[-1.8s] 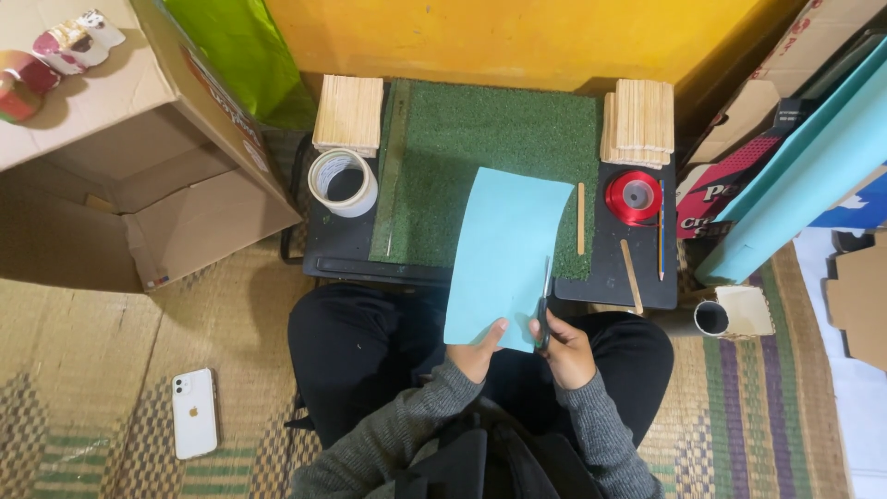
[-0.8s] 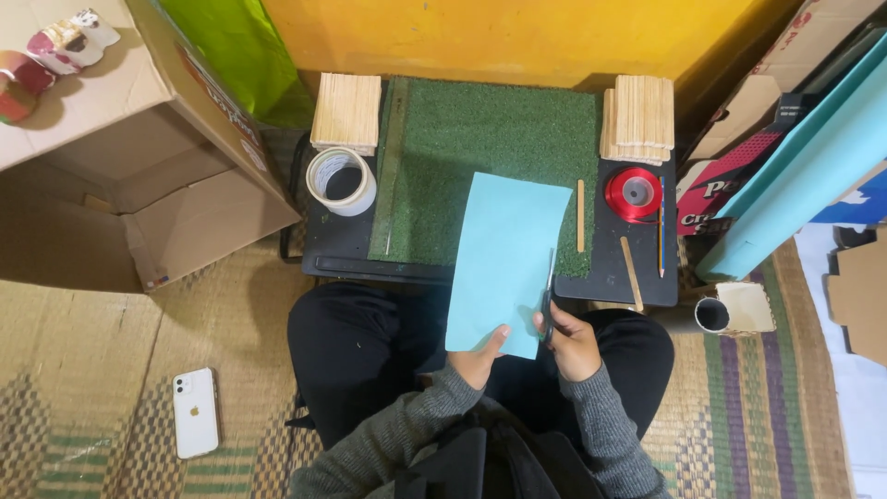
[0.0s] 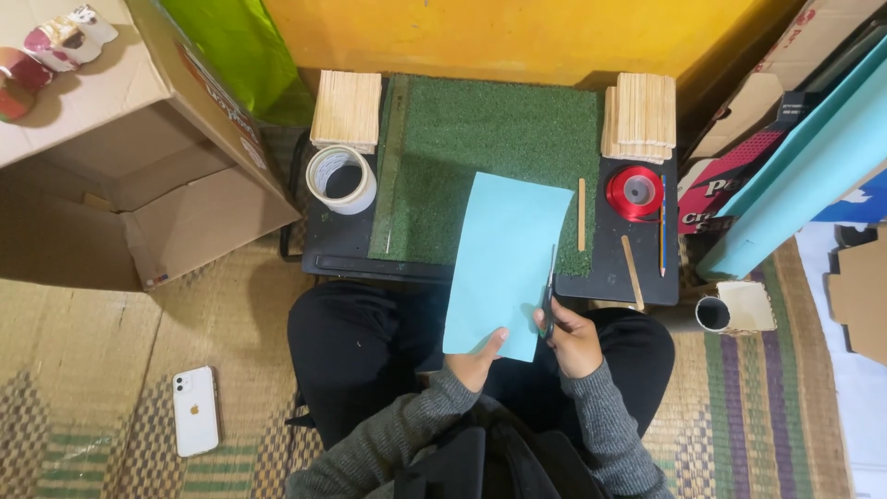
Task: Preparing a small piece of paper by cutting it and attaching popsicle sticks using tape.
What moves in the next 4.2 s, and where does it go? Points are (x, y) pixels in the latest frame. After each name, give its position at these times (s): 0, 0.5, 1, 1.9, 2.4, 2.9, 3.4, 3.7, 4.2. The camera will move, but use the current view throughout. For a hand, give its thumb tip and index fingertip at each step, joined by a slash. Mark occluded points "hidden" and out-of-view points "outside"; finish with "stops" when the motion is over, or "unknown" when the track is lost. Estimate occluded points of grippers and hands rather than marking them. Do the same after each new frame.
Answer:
light blue paper sheet: (504, 266) (506, 270) (509, 275) (510, 283) (508, 285) (504, 289) (503, 295) (504, 296) (485, 244)
green and black scissors: (549, 297) (550, 294) (556, 288) (558, 284) (558, 282) (558, 276) (557, 271) (557, 268) (577, 206)
left hand: (512, 327)/(488, 321) (516, 334)/(490, 325) (516, 340)/(490, 329) (508, 353)/(490, 332) (506, 356)/(490, 333) (503, 359)/(484, 332) (505, 363)/(484, 335) (506, 365)/(488, 338) (499, 300)/(462, 292)
right hand: (534, 312)/(543, 296) (534, 310)/(539, 299) (540, 305)/(547, 290) (549, 302)/(548, 287) (548, 298)/(547, 282) (551, 293)/(550, 280) (548, 286)/(546, 276) (549, 284)/(547, 272) (561, 210)/(570, 209)

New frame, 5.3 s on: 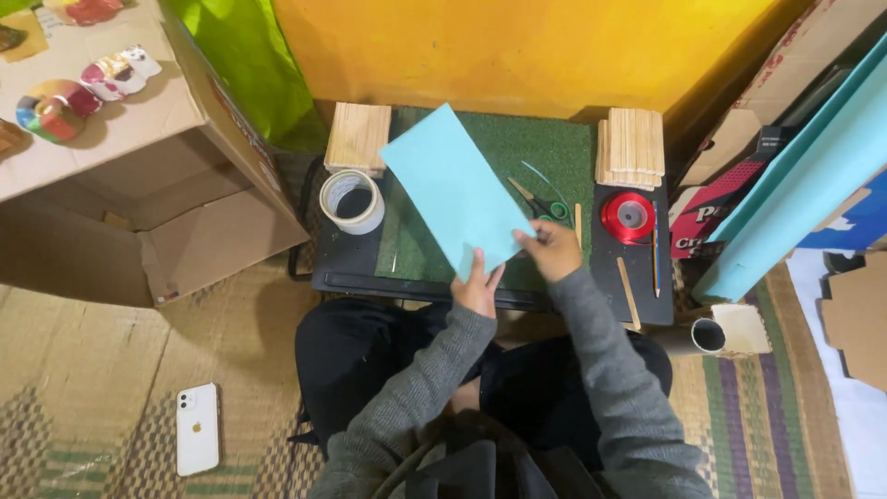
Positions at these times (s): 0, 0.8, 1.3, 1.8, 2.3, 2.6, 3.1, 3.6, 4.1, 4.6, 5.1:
light blue paper sheet: (459, 193) (485, 248) (484, 244) (491, 245) (472, 226) (467, 235) (467, 234) (467, 226) (466, 242) (474, 267) (476, 270)
green and black scissors: (541, 205) (541, 205) (541, 205) (541, 205) (541, 205) (541, 205) (541, 205) (543, 200) (536, 322) (521, 338) (521, 337)
left hand: (481, 245)/(471, 247) (425, 249)/(411, 228) (415, 246)/(409, 242) (399, 219)/(438, 245) (474, 256)/(454, 224) (467, 243)/(428, 208) (488, 237)/(478, 206) (513, 308)/(510, 246) (496, 306)/(506, 285) (492, 338)/(506, 322) (496, 336)/(509, 328)
right hand: (518, 237)/(519, 228) (538, 224)/(544, 204) (548, 222)/(556, 212) (550, 195)/(553, 191) (548, 195)/(539, 176) (497, 275)/(513, 247) (537, 237)/(537, 229) (545, 222)/(556, 203) (535, 333)/(532, 320) (525, 355)/(514, 340) (518, 354)/(518, 334)

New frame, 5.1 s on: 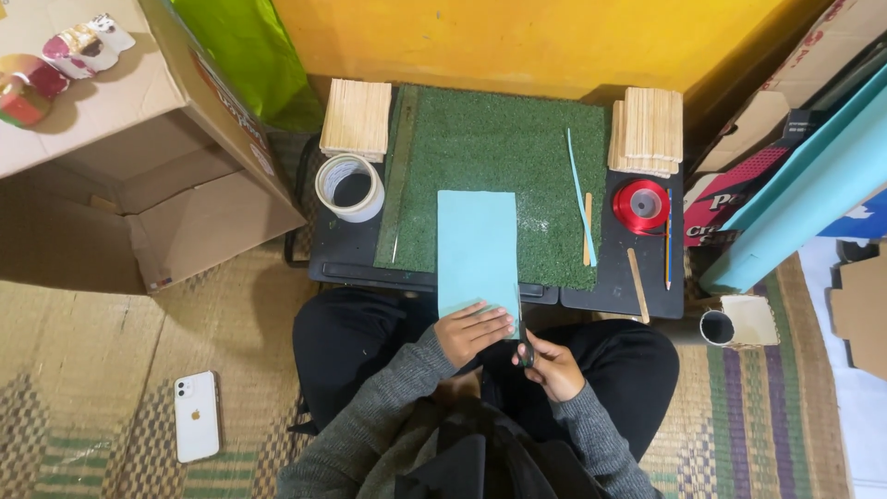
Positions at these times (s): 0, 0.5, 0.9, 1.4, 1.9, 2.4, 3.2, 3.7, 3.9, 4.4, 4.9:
light blue paper sheet: (478, 263) (479, 264) (481, 267) (482, 272) (484, 277) (483, 282) (488, 293) (492, 298) (492, 298) (492, 303) (494, 310)
green and black scissors: (524, 334) (523, 335) (524, 335) (523, 336) (524, 334) (525, 331) (530, 328) (533, 324) (533, 324) (533, 322) (535, 317)
left hand: (498, 332)/(512, 324) (495, 337)/(510, 327) (499, 341)/(512, 331) (500, 346)/(512, 338) (503, 350)/(515, 344) (505, 356)/(515, 350) (510, 368)/(518, 364) (512, 375)/(522, 370) (511, 374)/(521, 370) (513, 378)/(523, 374) (515, 386)/(527, 382)
right hand: (520, 348)/(520, 327) (518, 349)/(520, 327) (518, 348)/(522, 327) (517, 347)/(521, 328) (517, 347)/(521, 328) (519, 344)/(524, 326) (525, 340)/(528, 328) (525, 337)/(530, 324) (525, 338)/(531, 324) (526, 335)/(531, 322) (528, 328)/(533, 317)

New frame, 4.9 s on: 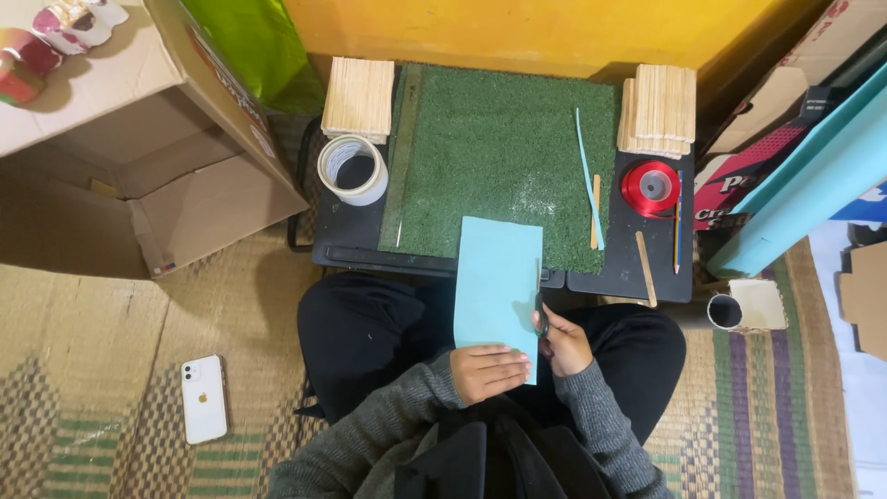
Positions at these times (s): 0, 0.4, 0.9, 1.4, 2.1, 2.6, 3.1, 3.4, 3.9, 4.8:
light blue paper sheet: (498, 298) (499, 304) (497, 306) (497, 313) (500, 327) (501, 334) (501, 325) (495, 247) (472, 187) (495, 215)
green and black scissors: (539, 305) (540, 302) (540, 301) (540, 298) (544, 293) (547, 289) (580, 247) (545, 190) (568, 216) (567, 244)
left hand: (519, 375)/(531, 371) (518, 379)/(532, 375) (515, 382)/(529, 378) (518, 388)/(530, 386) (520, 402)/(533, 399) (521, 411)/(531, 409) (515, 395)/(532, 398) (427, 277)/(426, 267) (400, 180)/(389, 175) (429, 227)/(409, 214)
right hand: (532, 315)/(537, 305) (534, 314)/(537, 303) (535, 312)/(533, 299) (536, 308)/(533, 299) (542, 302)/(537, 295) (543, 299)/(539, 292) (574, 263)/(582, 240) (577, 211)/(576, 212) (582, 227)/(576, 215) (635, 284)/(648, 277)

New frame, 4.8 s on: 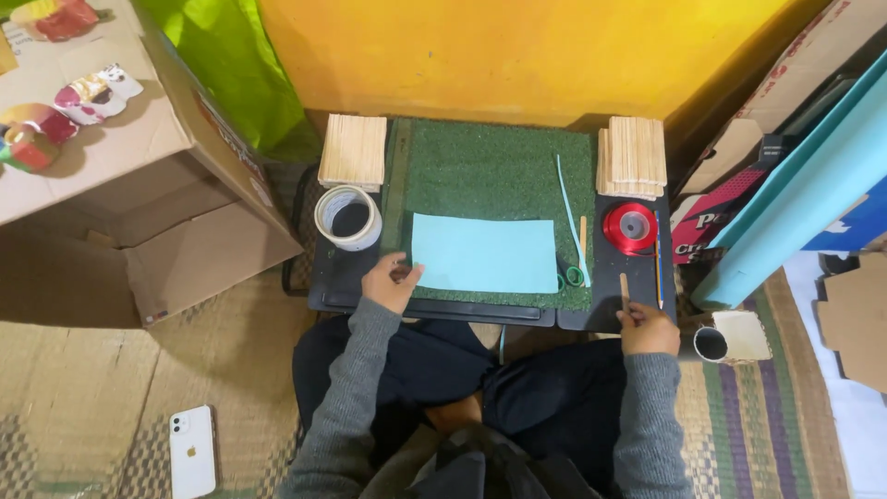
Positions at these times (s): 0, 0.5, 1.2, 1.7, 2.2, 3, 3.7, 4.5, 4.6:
light blue paper sheet: (484, 255) (496, 256) stops
wooden popsicle stick: (625, 301) (624, 313) (465, 252) (431, 258) stops
left hand: (421, 268)/(402, 255) (428, 276)/(422, 276) (430, 278)/(428, 277) (429, 279)/(426, 274) (429, 280)/(424, 272) (429, 287)/(422, 272) stops
right hand: (620, 318)/(632, 311) (624, 321)/(638, 313) (476, 258)/(484, 245) (445, 262)/(447, 254) (440, 259)/(443, 255) stops

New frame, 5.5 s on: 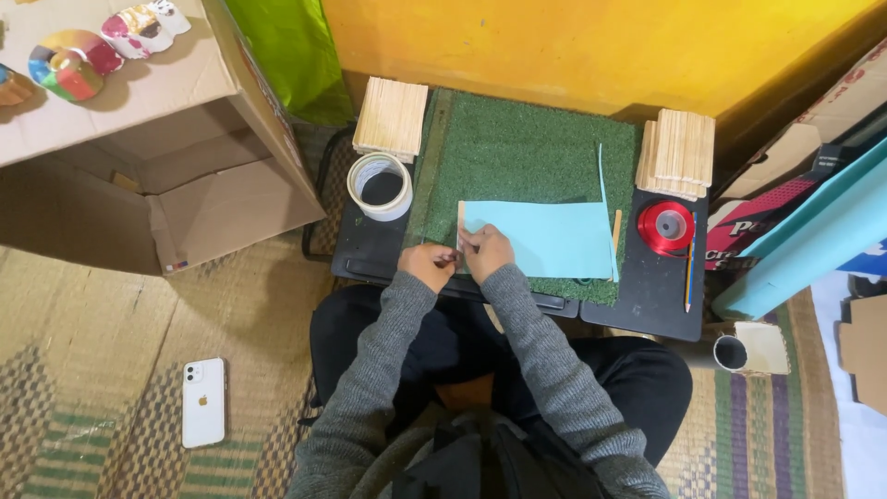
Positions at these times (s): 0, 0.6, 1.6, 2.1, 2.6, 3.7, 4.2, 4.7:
wooden popsicle stick: (462, 236) (460, 236) (462, 240) (459, 243) (466, 238) (481, 229) (481, 229) hidden
panel of joined popsicle sticks: (685, 147) (685, 147) (685, 147) (685, 147) (678, 153) (689, 147) (695, 137) (548, 182)
left hand: (455, 270)/(451, 255) (453, 268)/(451, 255) (453, 262)/(452, 261) (451, 260)/(449, 260) (460, 247)/(455, 244) (668, 152)/(646, 144) (659, 129)/(641, 105) (522, 183)/(517, 165)
right hand: (466, 242)/(463, 235) (463, 241)/(464, 239) (522, 270)/(517, 257) (551, 262)/(548, 246) (686, 159)/(724, 159) (695, 154)/(708, 149) (701, 149)/(715, 138) (551, 195)/(564, 180)

